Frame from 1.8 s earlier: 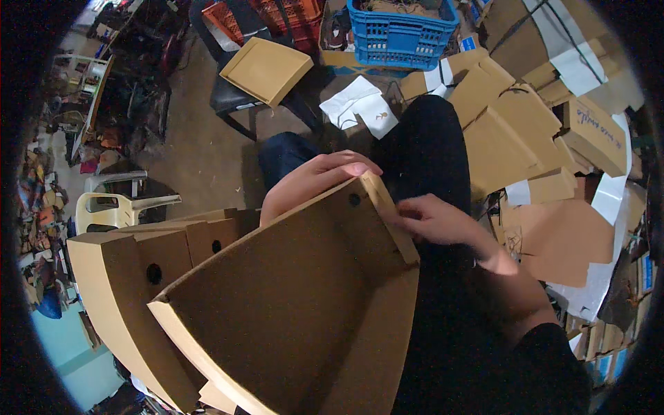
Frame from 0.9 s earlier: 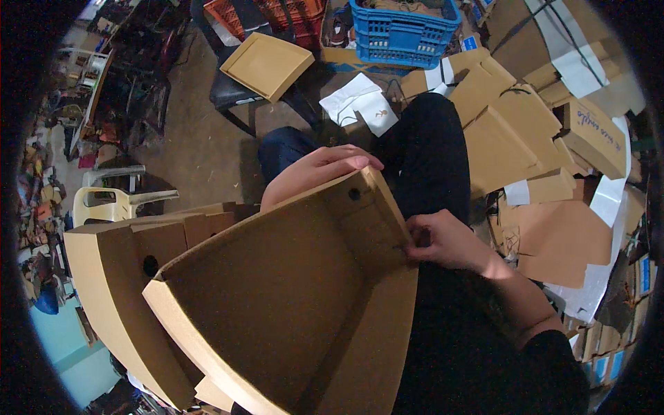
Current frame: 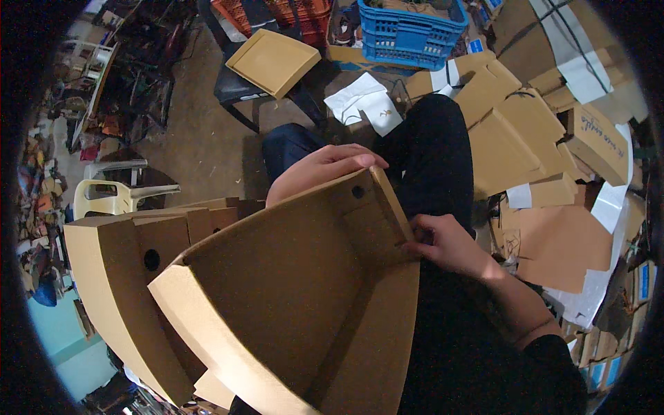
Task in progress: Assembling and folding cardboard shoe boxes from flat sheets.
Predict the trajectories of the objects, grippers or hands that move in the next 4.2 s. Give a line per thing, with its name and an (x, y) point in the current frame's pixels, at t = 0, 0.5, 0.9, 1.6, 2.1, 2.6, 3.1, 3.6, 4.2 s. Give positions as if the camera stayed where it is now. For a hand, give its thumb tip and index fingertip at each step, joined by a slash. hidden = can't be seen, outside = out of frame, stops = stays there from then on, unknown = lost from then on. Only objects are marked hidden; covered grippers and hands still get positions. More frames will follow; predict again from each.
left hand: (373, 156)/(384, 167) (371, 157)/(382, 169) (374, 159)/(385, 168) (372, 162)/(381, 172) (376, 158)/(388, 155) (378, 158)/(385, 162) (378, 159)/(385, 162) (375, 160)/(383, 159) (372, 156)/(381, 145)
right hand: (407, 246)/(409, 229) (415, 249)/(409, 238) (410, 245)/(411, 235) (377, 184)/(379, 184) (383, 209)/(387, 217) (394, 241)/(404, 246) (380, 221)/(386, 227) (378, 168)/(379, 186) (384, 213)/(382, 218)

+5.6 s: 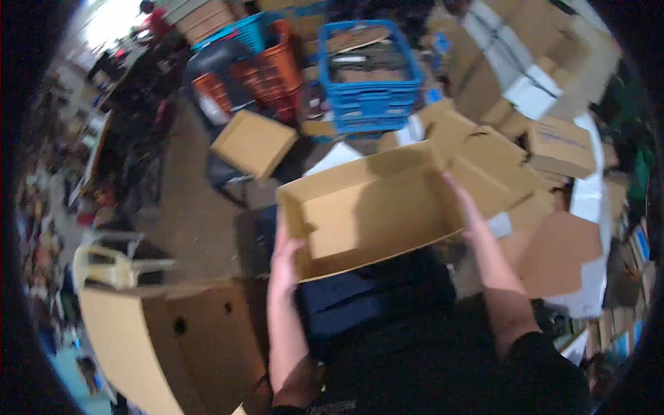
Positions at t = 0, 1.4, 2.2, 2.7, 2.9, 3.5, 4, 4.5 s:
open cardboard shoe box base: (371, 211) (390, 209) (380, 193) (399, 183) (413, 210) hidden hidden hidden
shallow cardboard shoe box lid: (254, 143) (258, 147) (261, 143) (307, 117) (362, 161) (384, 185) (349, 198) (357, 200)
left hand: (301, 239)/(289, 207) (260, 174)/(263, 182) (264, 173)/(274, 171) (289, 210)/(269, 192) (304, 232)/(286, 209) (307, 248)/(297, 242) (271, 233)/(260, 207) (279, 235)/(266, 208)
right hand: (447, 178)/(438, 176) (470, 210)/(460, 201) (455, 202)/(446, 191) (469, 175)/(453, 176) (472, 173)/(455, 177) (460, 172)/(442, 162) (436, 176)/(410, 174) (432, 176)/(415, 178)

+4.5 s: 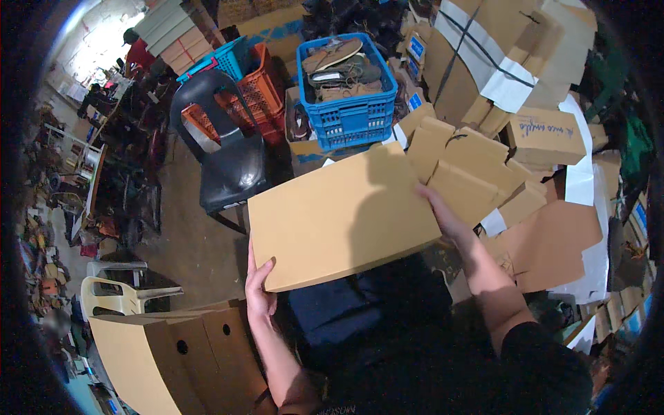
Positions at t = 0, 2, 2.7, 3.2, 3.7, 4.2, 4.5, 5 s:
shallow cardboard shoe box lid: (342, 218) hidden (338, 216) (348, 218) (353, 190) (349, 205) (365, 216) (352, 213)
right hand: (414, 186)/(399, 190) (383, 229)/(369, 180) (400, 209)/(399, 161) (435, 229)/(431, 205) (443, 182)/(434, 177) (440, 177)/(423, 175) (441, 211)/(436, 196) (441, 232)/(436, 184)

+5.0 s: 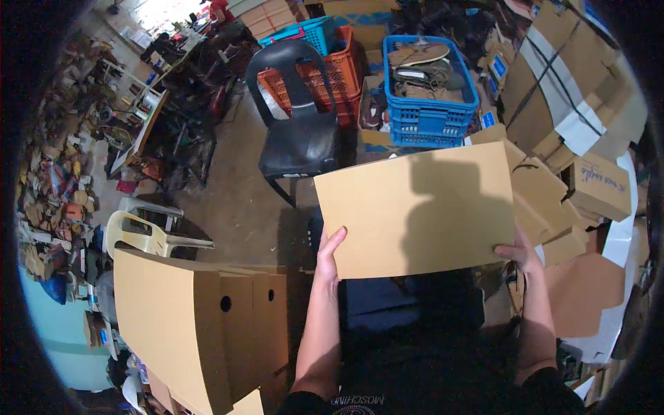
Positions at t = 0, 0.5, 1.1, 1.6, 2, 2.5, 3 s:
open cardboard shoe box base: hidden (458, 209) (412, 217) (413, 214) (411, 205) (472, 176) hidden
shallow cardboard shoe box lid: (417, 211) (417, 176) (363, 219) (360, 197) (362, 192) (430, 224) (446, 229)
left hand: (343, 228)/(343, 212) (352, 229)/(373, 229) (324, 234)/(351, 182) (346, 281)/(388, 270) (359, 293)/(395, 265) (390, 225)/(373, 198) (417, 238)/(398, 193)
right hand: (493, 251)/(498, 205) (493, 209)/(505, 156) (436, 239)/(437, 222) (446, 268)/(437, 267) (423, 281)/(428, 273) (529, 209)/(505, 200) (535, 205)/(547, 171)

